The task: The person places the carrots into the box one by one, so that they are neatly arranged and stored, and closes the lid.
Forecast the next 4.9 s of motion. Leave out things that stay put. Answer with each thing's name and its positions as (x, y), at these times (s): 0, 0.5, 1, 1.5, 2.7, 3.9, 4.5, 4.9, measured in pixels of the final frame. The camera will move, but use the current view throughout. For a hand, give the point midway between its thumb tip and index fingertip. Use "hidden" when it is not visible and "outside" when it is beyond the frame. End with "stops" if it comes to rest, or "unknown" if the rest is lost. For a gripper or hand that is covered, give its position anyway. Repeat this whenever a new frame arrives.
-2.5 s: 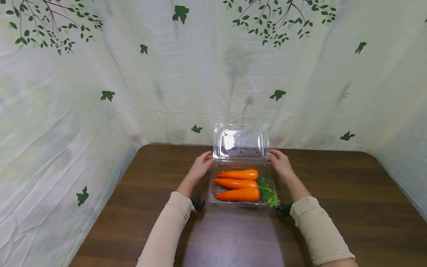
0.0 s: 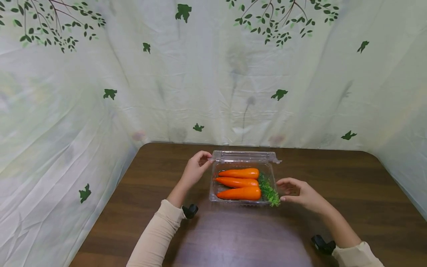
left hand: (206, 159) (206, 161) (206, 161) (206, 161) (206, 165) (207, 179) (207, 185) (208, 188)
right hand: (272, 190) (265, 189) (261, 190) (259, 185) (273, 175) (270, 193) (270, 195) (268, 197)

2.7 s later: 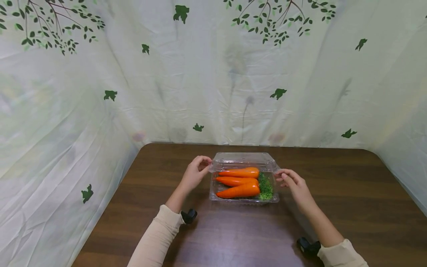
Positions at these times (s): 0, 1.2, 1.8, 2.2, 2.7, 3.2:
left hand: (205, 164) (206, 179) (207, 185) (208, 187) (207, 188) unknown
right hand: (272, 174) (270, 192) (269, 194) stops

